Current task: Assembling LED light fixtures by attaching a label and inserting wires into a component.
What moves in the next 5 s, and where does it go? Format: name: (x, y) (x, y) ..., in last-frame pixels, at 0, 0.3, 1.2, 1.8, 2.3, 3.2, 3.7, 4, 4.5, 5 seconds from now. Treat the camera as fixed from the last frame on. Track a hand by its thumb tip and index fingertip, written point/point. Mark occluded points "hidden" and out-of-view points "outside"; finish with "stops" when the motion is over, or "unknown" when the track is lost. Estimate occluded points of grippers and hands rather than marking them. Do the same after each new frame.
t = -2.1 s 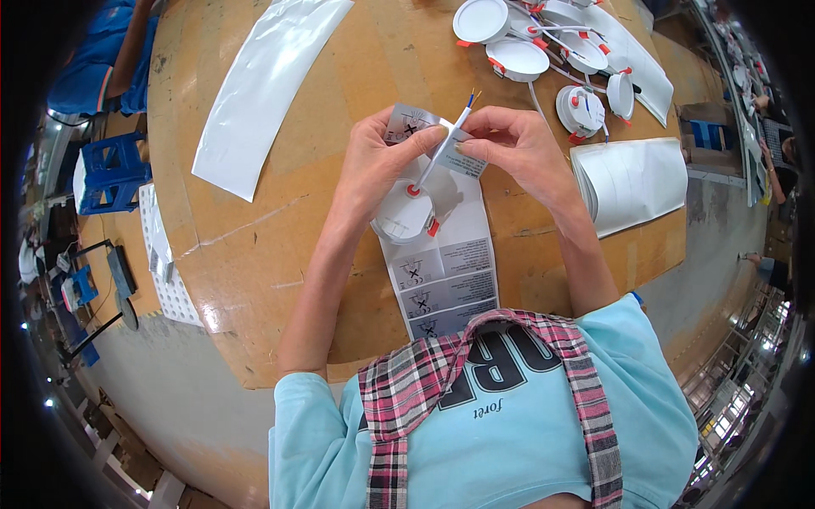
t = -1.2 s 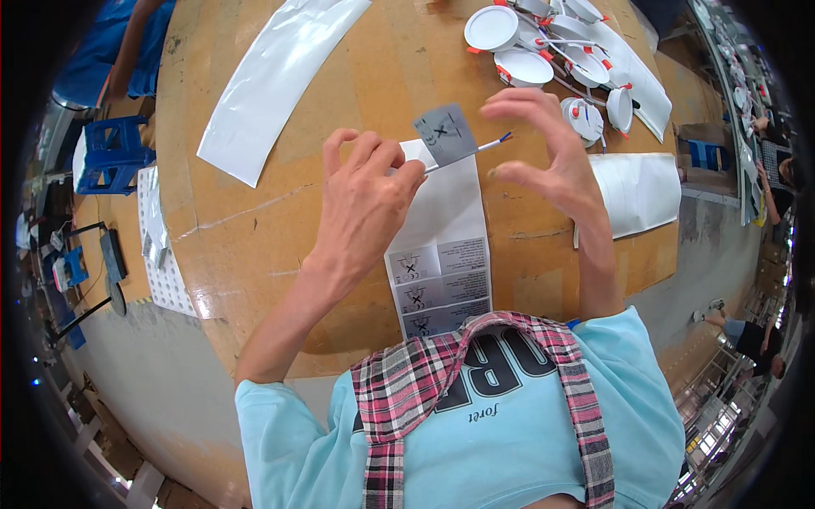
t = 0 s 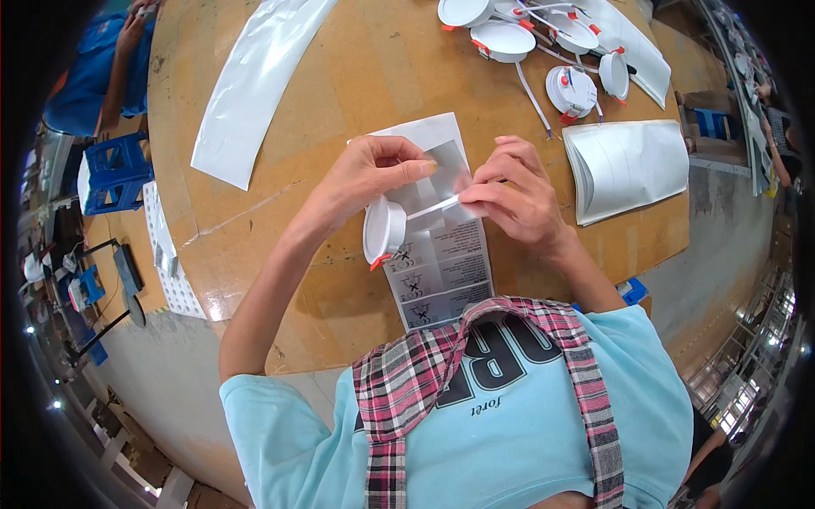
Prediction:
round white LED downlight with cable and red clips: (385, 229) (383, 232) (396, 230) (397, 228) (397, 230) (394, 234) (395, 238) (398, 237) (410, 237) (404, 232)
left hand: (434, 163)/(422, 180) (436, 162)/(434, 164) (440, 160)/(448, 147) (441, 160)/(449, 146) (441, 165)/(450, 150) (439, 166)/(441, 159) (444, 157)/(446, 151) (445, 154)/(448, 151) (442, 154)/(444, 143) (436, 149)/(438, 138)
right hand: (472, 204)/(472, 197) (468, 196)/(466, 181) (463, 162)/(472, 127) (464, 160)/(475, 124) (463, 161)/(474, 126) (457, 165)/(468, 130) (451, 174)/(462, 133) (453, 175)/(465, 132) (459, 176)/(479, 128) (458, 181)/(455, 138)

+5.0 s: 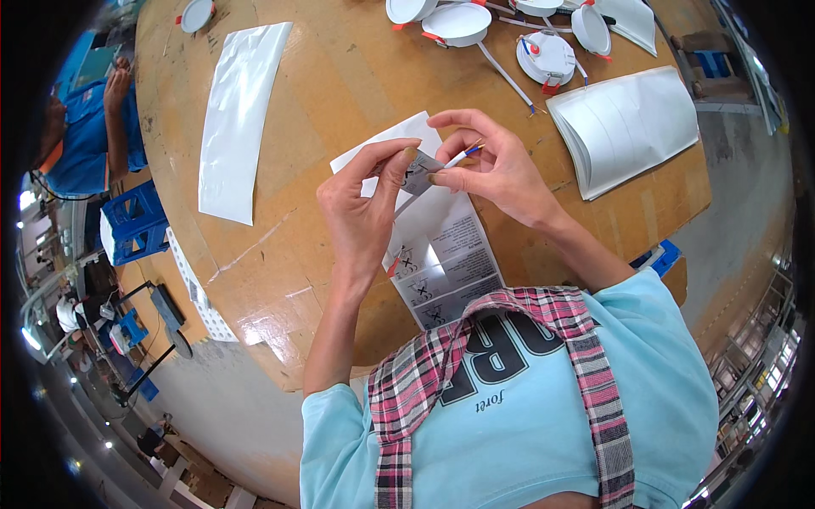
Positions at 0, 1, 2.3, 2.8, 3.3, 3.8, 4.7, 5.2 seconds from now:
round white LED downlight with cable and red clips: (395, 242) (402, 238) (376, 149) (412, 168) (395, 154) (372, 187) (381, 189) (385, 180)
silver printed adhesive label: (420, 172) (414, 162) (350, 84) (391, 93) (388, 85) (357, 122) (350, 134) (364, 124)
left hand: (409, 154)/(410, 142) (394, 144)/(394, 133) (340, 121)/(344, 83) (415, 140)/(418, 123) (368, 123)/(383, 93) (358, 118)/(369, 104) (345, 127)/(354, 127) (357, 118)/(363, 119)
right hand: (440, 181)/(431, 137) (432, 164)/(434, 151) (361, 91)/(369, 67) (377, 75)/(384, 55) (390, 92)/(400, 98) (374, 112)/(370, 123) (373, 128)/(376, 112) (382, 112)/(399, 103)

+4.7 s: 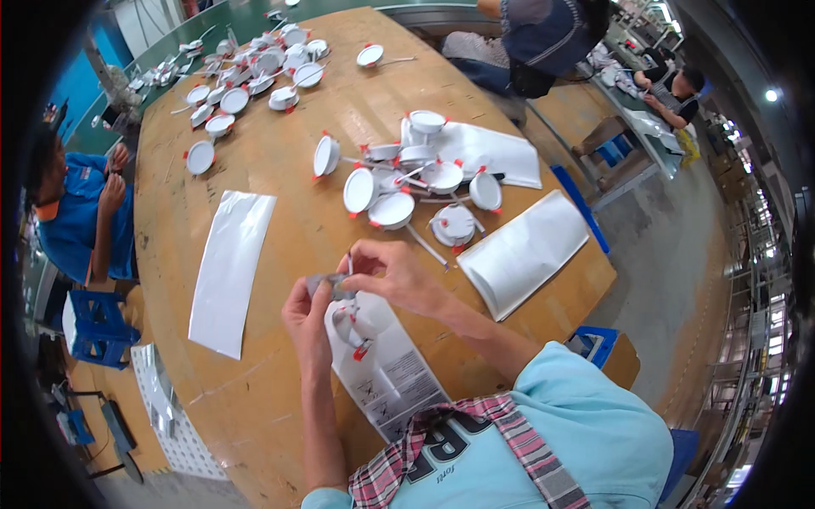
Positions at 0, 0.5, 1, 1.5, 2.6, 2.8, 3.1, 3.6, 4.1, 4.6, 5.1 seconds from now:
round white LED downlight with cable and red clips: (352, 326) (355, 318) (361, 312) (370, 310) (372, 332) (373, 332) (373, 332) (374, 331) (372, 333) (367, 330) (374, 331)
silver printed adhesive label: (330, 286) (340, 280) (345, 276) (347, 277) (352, 266) (352, 265) (352, 267) (355, 264) (357, 264) stops
left hand: (325, 281)/(331, 281) (336, 275)/(339, 276) (332, 269)/(345, 271) (336, 272)/(344, 270) (366, 287)/(370, 285) (367, 286)/(373, 286) (367, 287)/(374, 289) (365, 286)/(368, 285) (366, 287)/(366, 287) (364, 286)/(367, 286) (370, 288)/(373, 287)
right hand: (348, 283)/(348, 271) (353, 272)/(363, 266) (353, 267)/(359, 263) (356, 257)/(355, 255) (384, 271)/(377, 259) (378, 281)/(372, 275) (378, 281)/(375, 276) (380, 277)/(379, 273) (377, 282)/(380, 278) stops

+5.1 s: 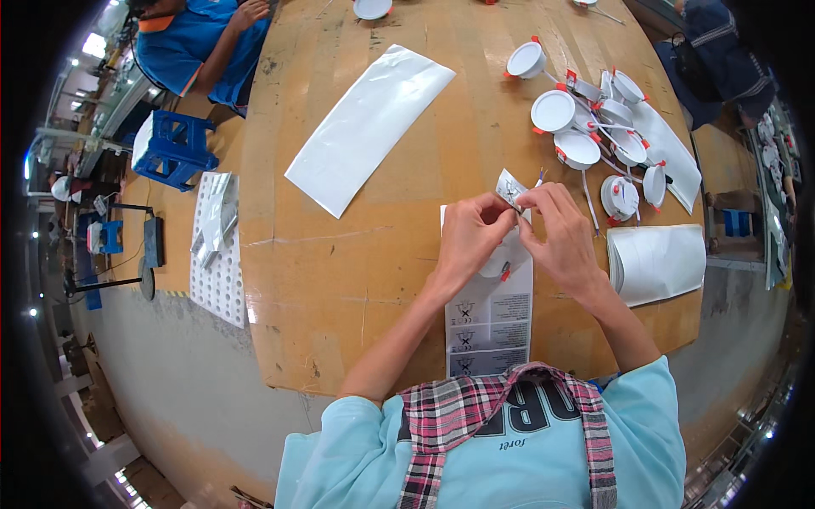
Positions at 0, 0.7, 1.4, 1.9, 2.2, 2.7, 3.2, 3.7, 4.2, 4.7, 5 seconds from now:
round white LED downlight with cable and red clips: (494, 260) (487, 256) (491, 258) (518, 244) (513, 241) (495, 256) (486, 271) (481, 267) (479, 270) stops
silver printed adhesive label: (512, 191) (507, 184) (505, 185) (487, 183) (491, 177) (503, 184) (507, 199) (512, 212) (507, 207) (507, 205) (508, 213)
left hand: (510, 215)/(510, 215) (501, 209)/(500, 211) (501, 206)/(499, 202) (493, 196)/(496, 199) (502, 197)/(502, 194) (502, 205)/(502, 201) (499, 212)/(496, 212) stops
right hand: (524, 219)/(529, 209) (519, 207)/(526, 201) (518, 212)/(525, 207) (530, 208)/(536, 195) (516, 208)/(511, 189) (520, 210)/(524, 199) (519, 217)/(524, 213) stops

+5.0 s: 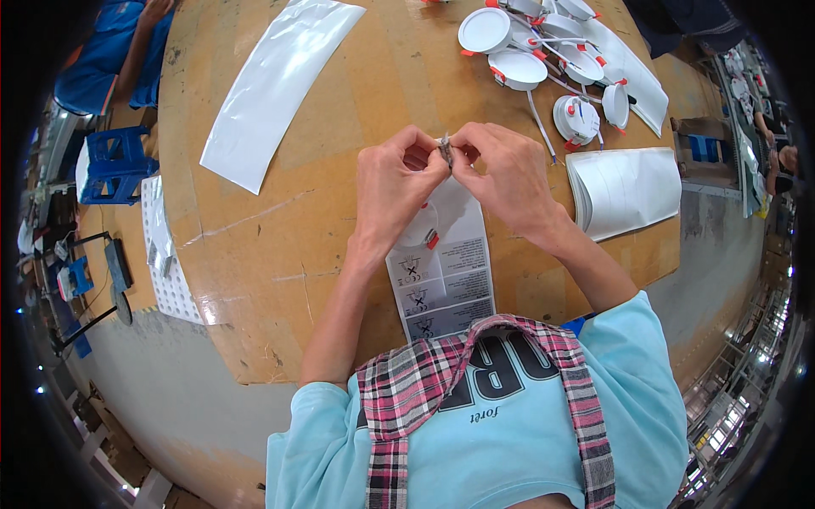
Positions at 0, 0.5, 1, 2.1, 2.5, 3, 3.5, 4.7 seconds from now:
left hand: (437, 152)/(435, 155) (437, 147)/(437, 143) (433, 147)/(434, 143) (441, 142)/(438, 141) (441, 143)/(438, 144) (422, 131)/(428, 138) (431, 132)/(434, 140) (414, 126)/(417, 133)

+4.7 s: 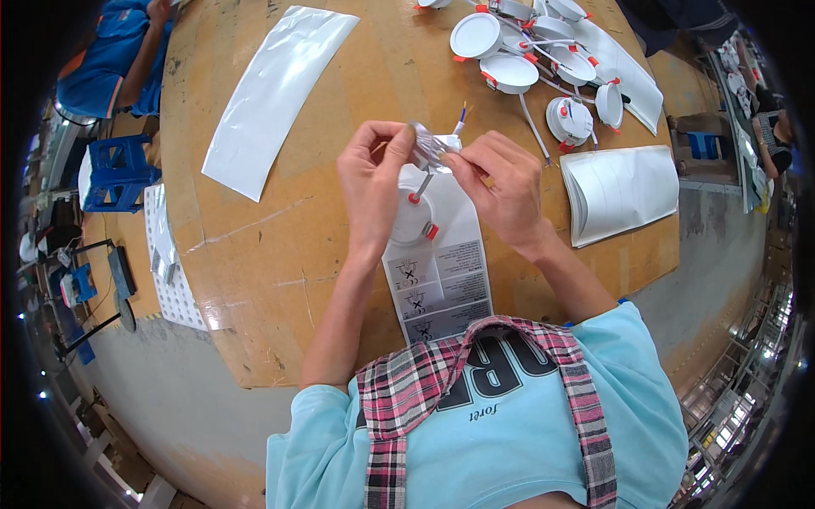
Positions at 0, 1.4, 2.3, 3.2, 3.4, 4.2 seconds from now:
round white LED downlight with cable and red clips: (410, 218) (431, 219) (421, 216) (423, 213) (427, 216) (419, 217)
silver printed adhesive label: (429, 148) (449, 142) (449, 162) (440, 151) (429, 149) (433, 145)
left hand: (408, 132)/(411, 139) (436, 149)/(434, 133) (403, 128)/(414, 132) stops
right hand: (448, 160)/(459, 161) (440, 155)/(447, 107) (493, 195)/(491, 146) (472, 157)/(455, 151) (455, 155)/(446, 144) (467, 165)/(459, 148)

